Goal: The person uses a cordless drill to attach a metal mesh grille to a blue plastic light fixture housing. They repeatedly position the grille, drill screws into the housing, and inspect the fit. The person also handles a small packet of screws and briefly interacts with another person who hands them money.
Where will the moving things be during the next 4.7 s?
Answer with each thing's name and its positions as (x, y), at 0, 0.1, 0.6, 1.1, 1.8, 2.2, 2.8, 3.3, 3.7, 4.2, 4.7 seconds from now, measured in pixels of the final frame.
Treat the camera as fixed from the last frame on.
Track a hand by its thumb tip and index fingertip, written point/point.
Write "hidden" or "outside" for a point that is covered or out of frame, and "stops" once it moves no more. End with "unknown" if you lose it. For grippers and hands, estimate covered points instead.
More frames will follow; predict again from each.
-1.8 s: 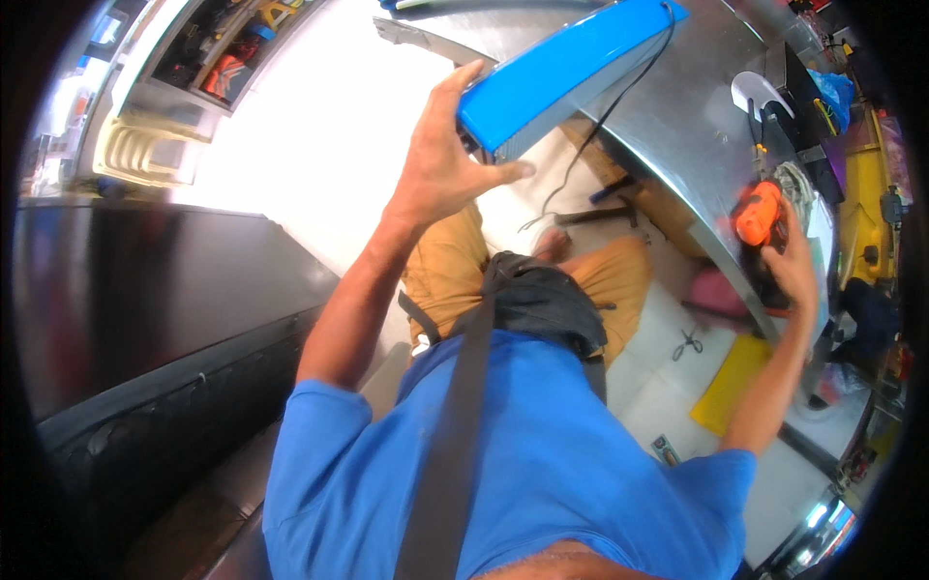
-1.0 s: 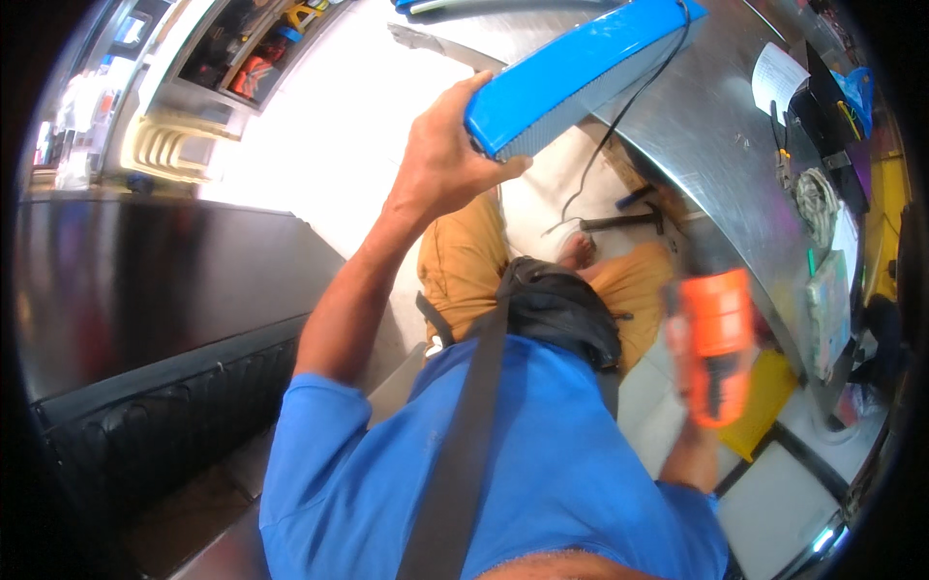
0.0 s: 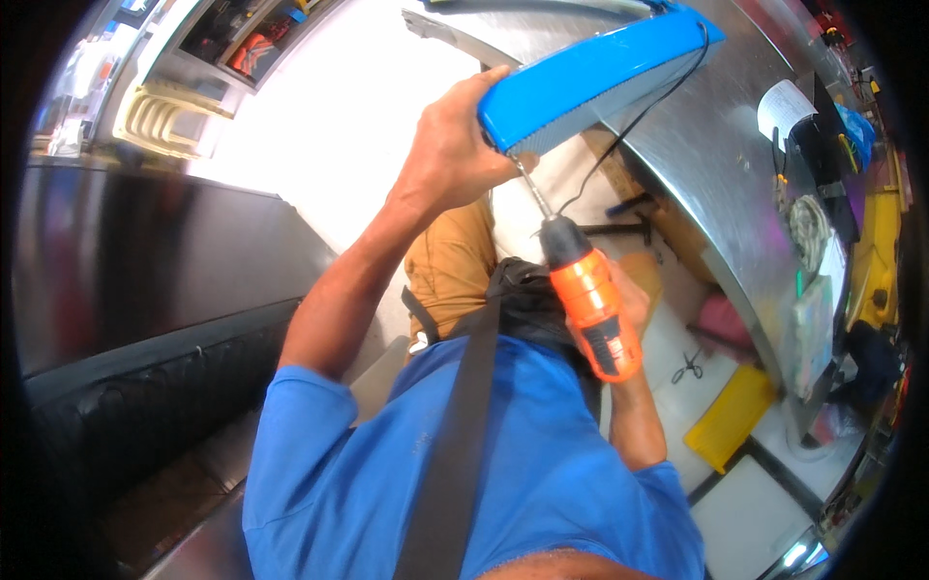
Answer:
orange cordless drill: (588, 297) (582, 300) (595, 292) (601, 289) (606, 285) (611, 283) (611, 287) (607, 290) stops
right hand: (569, 286)/(580, 257) (570, 284)/(580, 250) (564, 301)/(584, 252) (561, 304)/(570, 276) (564, 302)/(578, 273) (572, 299)/(625, 271) (570, 308)/(631, 282) (565, 298)/(611, 246) stops

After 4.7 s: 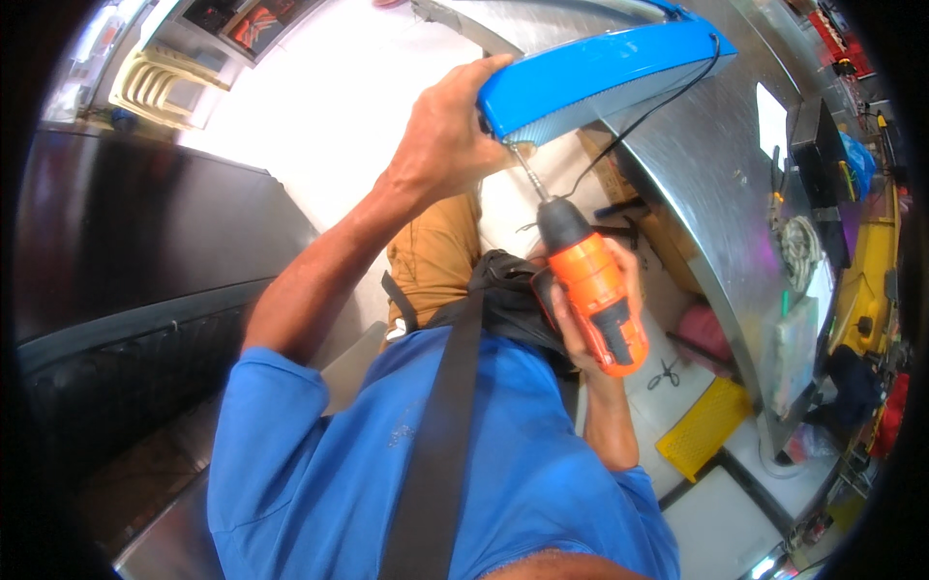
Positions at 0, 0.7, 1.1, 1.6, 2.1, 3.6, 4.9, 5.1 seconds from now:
blue and grey fixture housing: (605, 77) (607, 77) (609, 76) (617, 81) (628, 69) (611, 86) (622, 95) (623, 97)
orange cordless drill: (591, 284) (588, 281) (586, 277) (581, 279) (661, 278) (592, 309) (570, 285) (568, 286)
left hand: (528, 148)/(510, 65) (527, 147)/(510, 62) (532, 142)/(512, 60) (537, 141)/(515, 60) (541, 149)/(544, 81) (550, 121)/(513, 50) (579, 91)/(550, 79) (580, 92)/(548, 81)
right hand: (550, 290)/(595, 244) (543, 287)/(588, 237) (540, 284)/(584, 232) (544, 276)/(578, 231) (623, 280)/(638, 256) (560, 316)/(598, 267) (537, 286)/(569, 243) (539, 283)/(573, 240)

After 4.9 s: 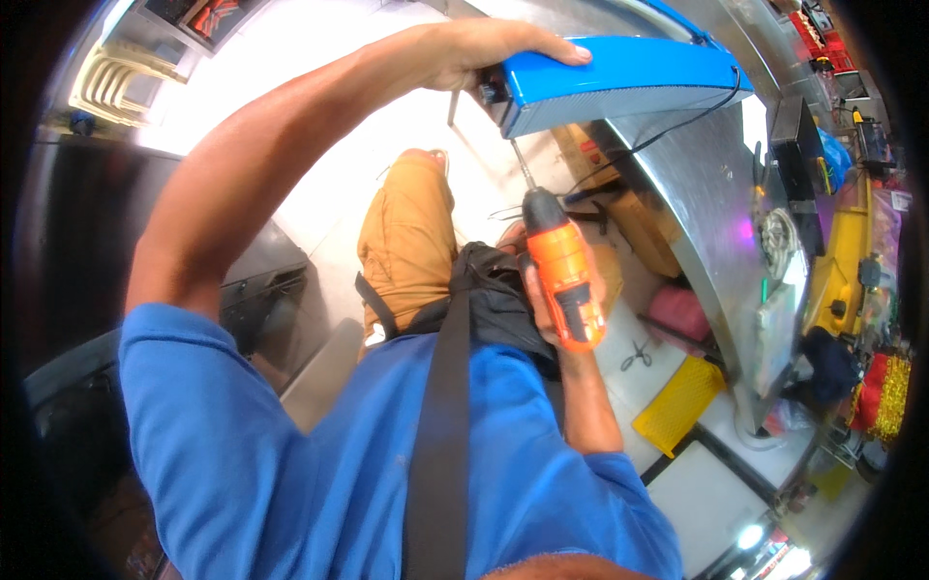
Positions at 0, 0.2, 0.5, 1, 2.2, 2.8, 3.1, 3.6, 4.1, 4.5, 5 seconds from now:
blue and grey fixture housing: (627, 78) (628, 80) (629, 81) (631, 81) (632, 75) (642, 75) stops
orange cordless drill: (560, 267) (560, 267) (554, 266) (551, 263) (755, 312) (673, 295) (621, 265) (613, 260) stops
left hand: (587, 70)/(545, 57) (588, 71)/(544, 59) (584, 67)/(537, 60) (582, 65)/(529, 60) (528, 140)/(534, 133) (577, 142)/(539, 34) (570, 120)/(543, 38) (563, 118)/(539, 37) stops
right hand: (526, 268)/(560, 224) (529, 265)/(566, 221) (524, 267)/(555, 223) (521, 262)/(551, 218) (732, 301)/(759, 278) (631, 309)/(648, 270) (580, 274)/(592, 243) (563, 274)/(590, 230) (570, 270)/(576, 238) (561, 275)/(580, 233) (562, 270)/(573, 236)

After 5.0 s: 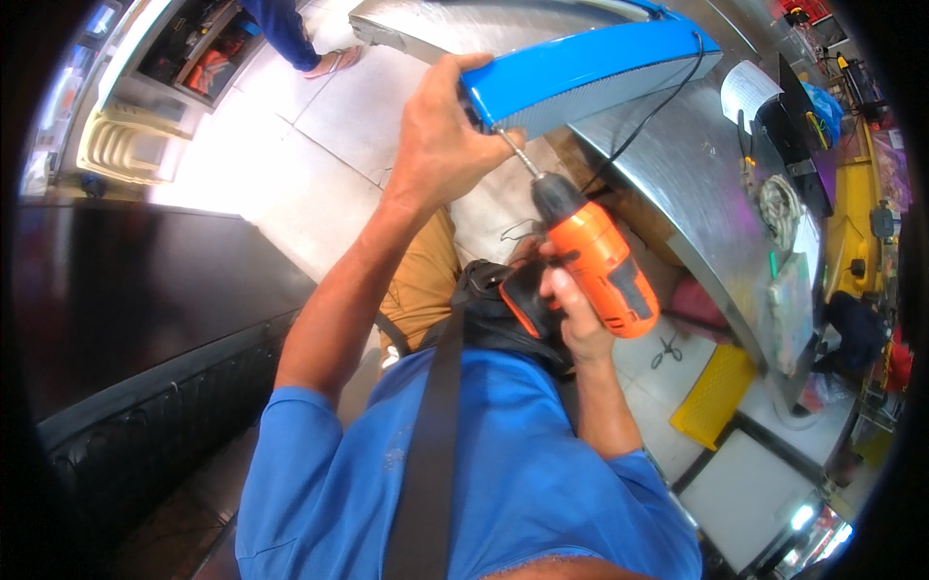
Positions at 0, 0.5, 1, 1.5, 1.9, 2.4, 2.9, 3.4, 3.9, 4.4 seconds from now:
blue and grey fixture housing: (591, 74) (598, 72) (602, 72) (625, 52) (616, 56) stops
orange cordless drill: (591, 254) (574, 256) (572, 253) (597, 230) (654, 250) (723, 234) (719, 216) stops
yellow banknote: hidden hidden hidden hidden outside (353, 6) (541, 246) (572, 274) (489, 234) (469, 341)
left hand: (517, 133)/(482, 62) (518, 136)/(484, 60) (517, 132)/(483, 55) (538, 119)/(509, 43) outside outside (540, 255)/(549, 206) (581, 261)/(570, 237) (501, 243)/(517, 237) (484, 346)/(496, 331)
right hand: (547, 276)/(555, 242) (533, 264)/(538, 247) (525, 265)/(530, 244) (554, 237)/(559, 216) (619, 261)/(623, 226) (715, 250)/(740, 191) (611, 279)/(638, 231) (603, 262)/(598, 259) (568, 339)/(572, 302) (587, 333)/(593, 341)

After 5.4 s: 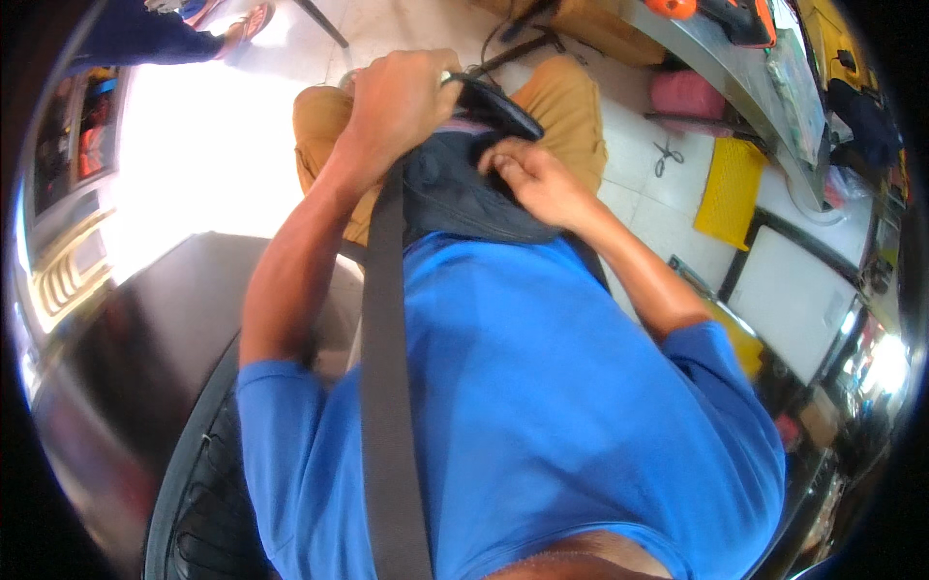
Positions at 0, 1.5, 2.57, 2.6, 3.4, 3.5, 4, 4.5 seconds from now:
yellow banknote: (444, 77) (416, 93) (377, 75) (388, 63) (240, 39) (233, 47) hidden hidden
purple banknotes: hidden hidden (512, 87) (509, 67) (317, 0) (313, 4) (294, 8) (304, 20)
left hand: (454, 84)/(450, 71) (426, 95)/(424, 83) (359, 47)/(374, 43) (365, 36)/(380, 35) outside outside outside (263, 4)/outside
right hand: (497, 167)/(489, 163) (457, 127)/(444, 114) (530, 68)/(524, 70) (521, 48)/(514, 50) outside outside outside outside

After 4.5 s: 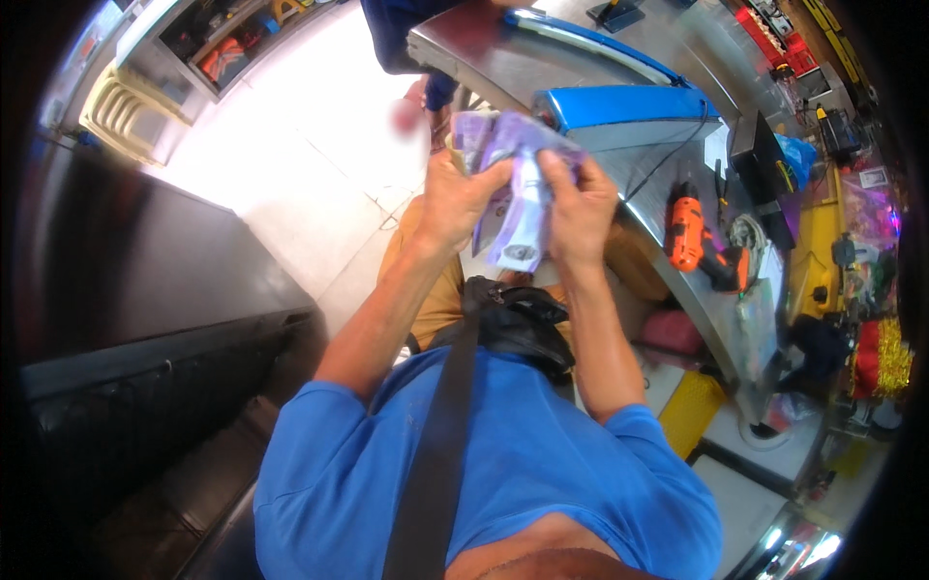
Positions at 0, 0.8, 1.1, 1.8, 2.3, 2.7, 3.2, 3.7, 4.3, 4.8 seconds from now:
yellow banknote: hidden hidden hidden hidden hidden hidden hidden hidden (450, 144) (493, 169)
purple banknotes: (517, 181) (537, 165) (538, 153) (513, 164) (541, 152) (530, 101) (533, 29) hidden hidden hidden
pink banknotes: hidden hidden hidden hidden hidden (445, 148) (420, 159) (440, 150) (513, 161) (529, 225)
left hand: (511, 156)/(510, 135) (479, 142)/(474, 120) (475, 143)/(472, 119) (459, 132)/(467, 118) (470, 137)/(470, 119) (465, 143)/(464, 128) (431, 145)/(437, 137) (451, 141)/(452, 122) (445, 133)/(464, 126) (454, 153)/(493, 150)
right hand: (546, 158)/(552, 141) (593, 151)/(596, 133) (591, 144)/(593, 124) (560, 132)/(555, 117) (558, 136)/(552, 117) (559, 62)/(561, 45) outside (487, 90)/(492, 76) (546, 137)/(544, 121) (538, 206)/(538, 191)

